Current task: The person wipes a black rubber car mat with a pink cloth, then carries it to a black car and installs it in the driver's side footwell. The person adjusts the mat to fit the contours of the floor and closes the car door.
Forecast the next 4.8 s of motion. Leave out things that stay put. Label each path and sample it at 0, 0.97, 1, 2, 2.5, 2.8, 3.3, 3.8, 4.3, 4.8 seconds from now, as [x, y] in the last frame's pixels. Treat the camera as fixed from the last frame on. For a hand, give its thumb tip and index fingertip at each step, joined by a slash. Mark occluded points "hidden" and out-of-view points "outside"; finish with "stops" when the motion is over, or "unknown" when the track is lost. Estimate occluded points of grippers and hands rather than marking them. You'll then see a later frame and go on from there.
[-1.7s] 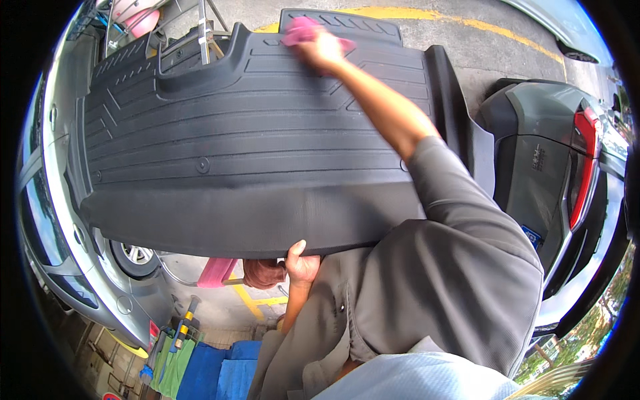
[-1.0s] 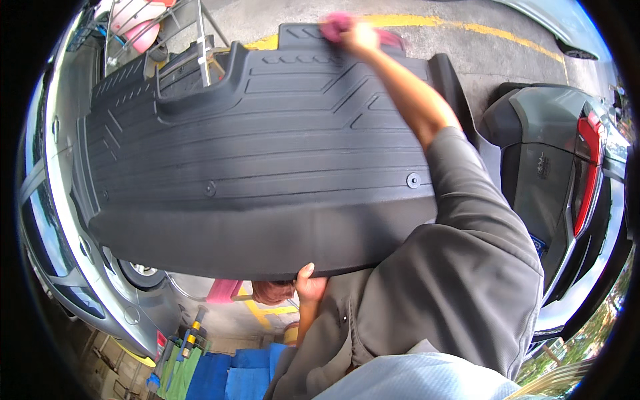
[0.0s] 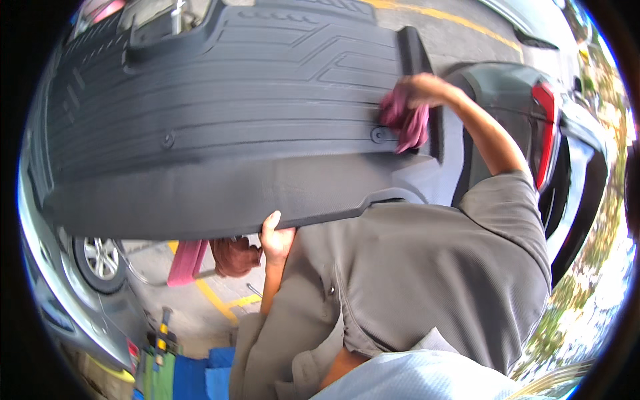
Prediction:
black rubber car mat: [235, 120] [177, 143] [176, 142] [201, 140] [174, 139] [190, 168] [106, 168] [129, 139] [205, 149] [217, 103]
pink cloth: [405, 115] [258, 21] [248, 22] [139, 227] [179, 258] [160, 295] [139, 280] [162, 323] [178, 281] [178, 281]
left hand: [275, 215]/[278, 192] [287, 194]/[290, 184] [289, 194]/[292, 184] [271, 175]/[256, 156] [261, 172]/[254, 155] [261, 173]/[254, 157] [265, 174]/[254, 156] [269, 170]/[259, 154] [188, 202]/[190, 182] [84, 203]/[95, 188]
right hand: [411, 105]/[402, 91] [244, 24]/[247, 8] [239, 22]/[243, 4] [137, 262]/[132, 251] [162, 289]/[151, 288] [149, 336]/[130, 321] [120, 307]/[117, 294] [137, 321]/[123, 317] [453, 147]/[453, 139] [415, 177]/[391, 164]

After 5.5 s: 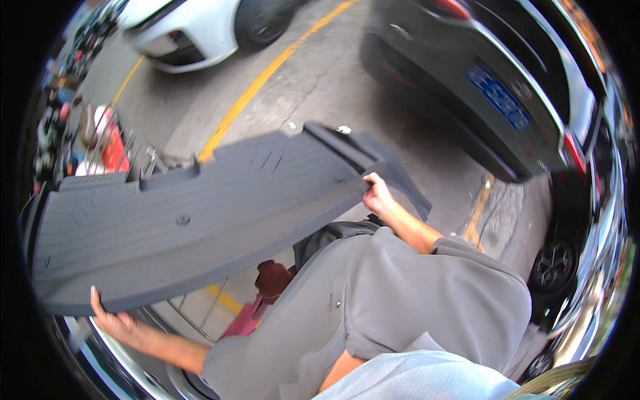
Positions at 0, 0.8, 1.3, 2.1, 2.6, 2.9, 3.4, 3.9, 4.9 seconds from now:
black rubber car mat: [215, 215] [398, 217] [460, 264] [503, 306] [532, 331] [541, 340] [543, 354] [541, 371] [545, 376]
left hand: [92, 290]/[95, 287] [403, 223]/[401, 206] [503, 284]/[507, 276] [503, 255]/[500, 249] [535, 288]/[532, 284] [542, 297]/[541, 296] [551, 313]/[549, 311] [551, 338]/[550, 336] [542, 361]/[542, 360]
right hand: [364, 176]/[365, 176] [432, 296]/[431, 296] [434, 323]/[433, 323] [507, 336]/[503, 339] [528, 362]/[528, 363] [536, 373]/[536, 376] [534, 387]/[533, 390] [533, 396]/[531, 399] [550, 383]/[548, 386]

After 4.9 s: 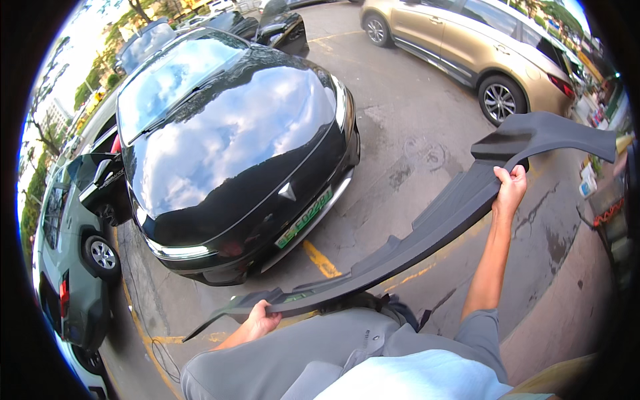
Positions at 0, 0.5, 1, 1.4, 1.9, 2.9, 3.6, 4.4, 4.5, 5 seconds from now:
black rubber car mat: [395, 260] [445, 134] [436, 79] [426, 49] [406, 28] [364, 13] [337, 8] [317, 11] [316, 10] [317, 3]
left hand: [270, 304]/[270, 303] [356, 222]/[358, 221] [392, 154]/[396, 155] [411, 103]/[410, 102] [398, 63]/[397, 63] [367, 32]/[366, 33] [345, 22]/[345, 24] [328, 11]/[329, 11] [328, 6]/[329, 6] outside
right hand: [497, 166]/[510, 178] [471, 67]/[480, 69] [440, 39]/[445, 39] [418, 21]/[423, 21] [399, 7]/[403, 6] outside outside [297, 12]/[297, 11] [296, 15]/[296, 15] [296, 23]/[296, 24]

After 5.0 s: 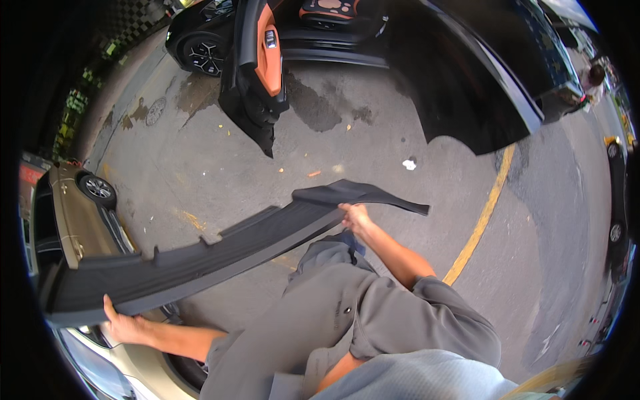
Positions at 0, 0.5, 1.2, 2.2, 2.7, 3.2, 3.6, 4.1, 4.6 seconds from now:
black rubber car mat: [205, 262] [300, 221] [346, 116] [332, 49] [327, 47] [324, 48] [326, 68] [315, 163] [310, 217]
left hand: [105, 294]/[114, 304] [168, 366]/[188, 374] [292, 210]/[317, 223] [264, 33]/[268, 36] [265, 37]/[267, 40] [266, 37]/[267, 41] [263, 47]/[264, 53] [283, 221]/[286, 228] [274, 252]/[280, 256]
right hand: [339, 204]/[345, 208] [318, 153]/[321, 155] [320, 88]/[325, 90] [331, 40]/[333, 40] [331, 41]/[333, 39] [331, 39]/[332, 39] [329, 45]/[330, 45] [327, 30]/[326, 28] [327, 158]/[338, 169]

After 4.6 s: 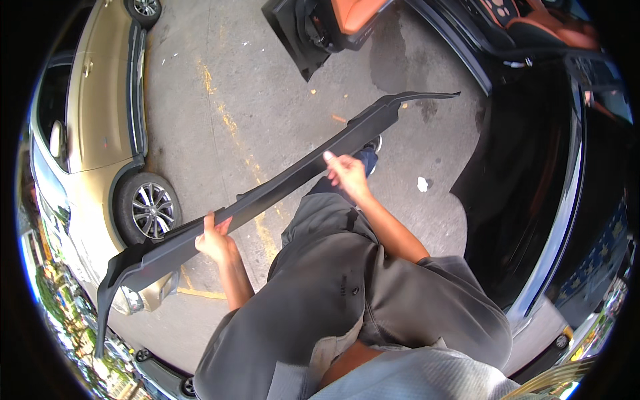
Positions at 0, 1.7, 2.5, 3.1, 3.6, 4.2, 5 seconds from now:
black rubber car mat: [265, 198] [304, 343] [392, 362] [429, 348] [466, 354] [500, 327] [551, 270]
left hand: [210, 212]/[213, 218] [142, 286]/[148, 278] [256, 355]/[247, 349] [317, 375]/[311, 374] [366, 391]/[361, 390] [401, 379]/[395, 378] [460, 356]/[455, 356]
right hand: [327, 155]/[331, 170] [345, 358]/[344, 360] [406, 369]/[406, 370] [447, 350]/[448, 349] [483, 356]/[486, 354] [519, 325]/[521, 323] [567, 258]/[568, 255]

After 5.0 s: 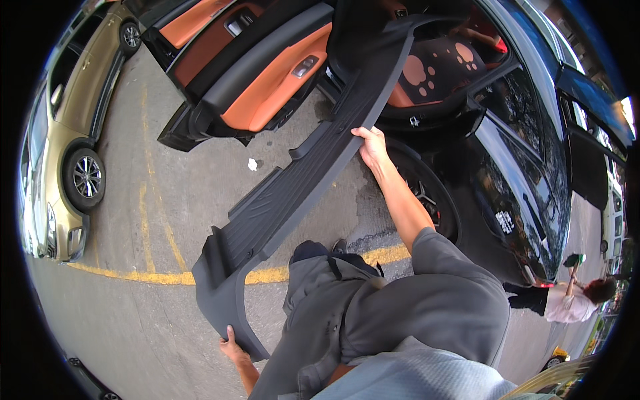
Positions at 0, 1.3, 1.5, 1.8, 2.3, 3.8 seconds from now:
black rubber car mat: [325, 155] [388, 54] [396, 45] [403, 39] [405, 34] [401, 22]
left hand: [229, 327]/[229, 330] [309, 182]/[304, 189] [320, 162]/[313, 169] [331, 137]/[323, 145] [349, 57]/[345, 63] [370, 27]/[376, 34]
right hand: [354, 131]/[354, 125] [426, 43]/[425, 40] [434, 38]/[433, 35] [437, 32]/[438, 30] [438, 21]/[438, 24] [424, 33]/[421, 34]

